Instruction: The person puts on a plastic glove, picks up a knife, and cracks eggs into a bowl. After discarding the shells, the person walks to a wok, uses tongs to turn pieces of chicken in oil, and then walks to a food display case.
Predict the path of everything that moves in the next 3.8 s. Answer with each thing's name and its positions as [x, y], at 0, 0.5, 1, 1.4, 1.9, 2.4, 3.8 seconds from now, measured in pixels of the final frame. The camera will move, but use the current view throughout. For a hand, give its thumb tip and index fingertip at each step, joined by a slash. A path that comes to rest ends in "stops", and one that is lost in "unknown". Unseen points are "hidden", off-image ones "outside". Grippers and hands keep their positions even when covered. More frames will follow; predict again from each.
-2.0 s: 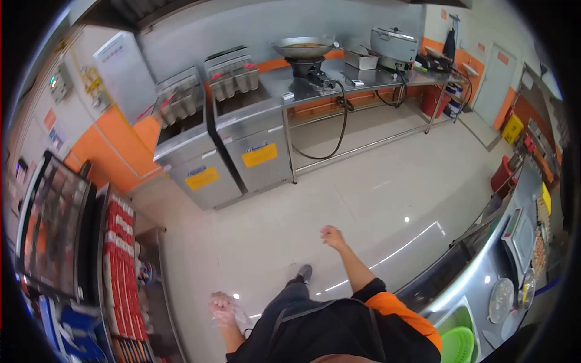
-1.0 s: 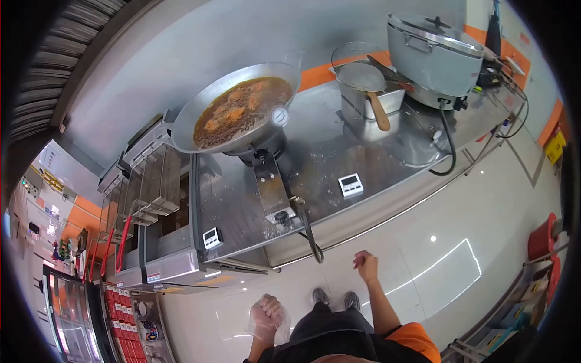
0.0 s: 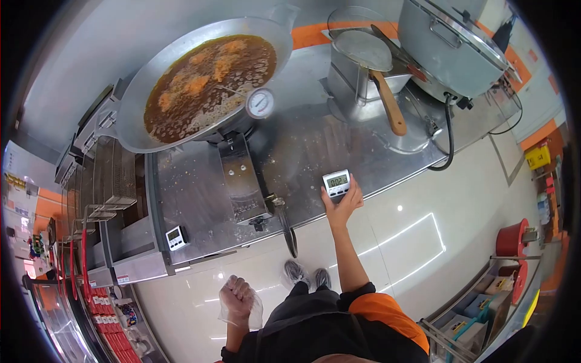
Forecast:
metal tongs: [396, 51] [396, 51] [397, 51] [392, 51] outside [254, 39] [265, 52]
battered chicken piece: hidden hidden hidden hidden [223, 68] [223, 68] [207, 72]
left hand: [234, 280]/[230, 288] [208, 284]/[205, 293] [183, 292]/[186, 301] [196, 308]/[208, 316] [197, 303]/[205, 310] [208, 318]/[216, 324] [207, 317]/[215, 324]
right hand: [323, 190]/[353, 177] [321, 189]/[350, 175] [412, 75]/[416, 73] [397, 63]/[407, 57] [388, 1]/outside [273, 17]/[264, 11] [296, 26]/[280, 12]

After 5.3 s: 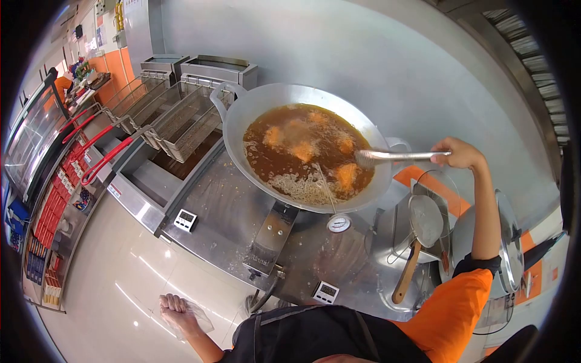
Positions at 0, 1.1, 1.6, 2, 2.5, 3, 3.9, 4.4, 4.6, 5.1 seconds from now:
metal tongs: [399, 157] [323, 117] [341, 124] [349, 132] [338, 122] [328, 124] [329, 155] [337, 165] [351, 145] [316, 136]
battered chicken piece: [303, 151] [303, 151] [303, 151] [303, 151] [303, 151] [303, 151] [309, 151] [298, 165] [309, 170] [309, 170]
battered chicken piece: [317, 118] [300, 113] [313, 117] [319, 126] [319, 126] [319, 126] [319, 126] [319, 126] [319, 126] hidden
left hand: [165, 297]/[167, 307] [158, 311]/[162, 320] [157, 308]/[161, 317] [156, 311]/[160, 320] [157, 313]/[161, 322] [157, 314]/[162, 322] [159, 308]/[162, 317] [159, 310]/[162, 318] stops
right hand: [431, 160]/[435, 160] [345, 130]/[343, 116] [363, 131]/[369, 127] [378, 140]/[382, 130] [368, 137]/[374, 125] [363, 131]/[359, 122] [356, 164]/[354, 155] [375, 164]/[376, 155] [382, 151]/[384, 143] [355, 138]/[343, 123]

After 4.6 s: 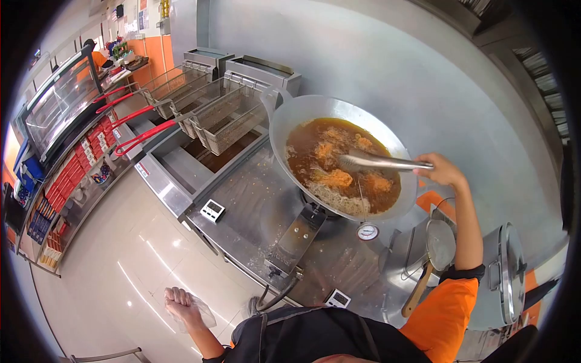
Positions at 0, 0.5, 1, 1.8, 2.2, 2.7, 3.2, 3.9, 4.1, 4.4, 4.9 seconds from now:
metal tongs: [386, 162] [357, 150] [361, 149] [349, 172] [342, 170] [349, 158] [375, 145] [372, 163] [378, 166] [456, 212] [467, 250]
battered chicken piece: [324, 151] [324, 151] [321, 156] [313, 159] [313, 159] [308, 153] [323, 145] stops
left hand: [170, 291]/[171, 299] [168, 295]/[171, 304] [165, 302]/[168, 311] [166, 296]/[168, 307] [165, 300]/[167, 309] [163, 300]/[167, 309] [165, 290]/[166, 299] [177, 283]/[175, 294] [186, 304]/[185, 314] [197, 331]/[197, 342] [214, 333]/[216, 345]
right hand: [413, 172]/[414, 165] [391, 157]/[382, 142] [392, 159]/[388, 142] [376, 186]/[381, 177] [370, 183]/[368, 169] [380, 162]/[379, 154] [400, 159]/[403, 150] [388, 177]/[394, 168] [393, 180]/[388, 185] [468, 220]/[456, 226] [464, 262]/[466, 266]

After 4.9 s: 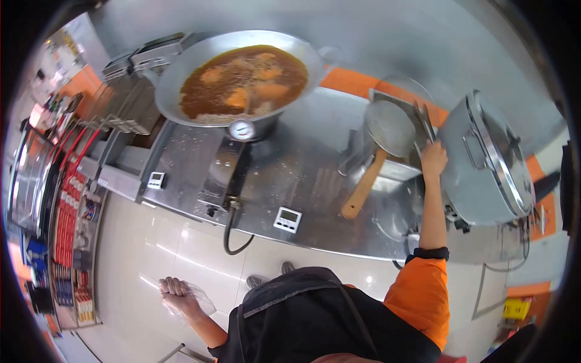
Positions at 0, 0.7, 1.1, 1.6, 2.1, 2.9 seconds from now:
left hand: [163, 281]/[167, 291] [144, 318]/[148, 324] [127, 355]/[131, 359] [107, 362]/outside outside [66, 316]/[65, 317]
right hand: [428, 140]/[434, 145] [432, 144]/[433, 140] [118, 234]/[123, 236] [64, 250]/[69, 255] [78, 336]/[79, 334] [72, 223]/[73, 215]

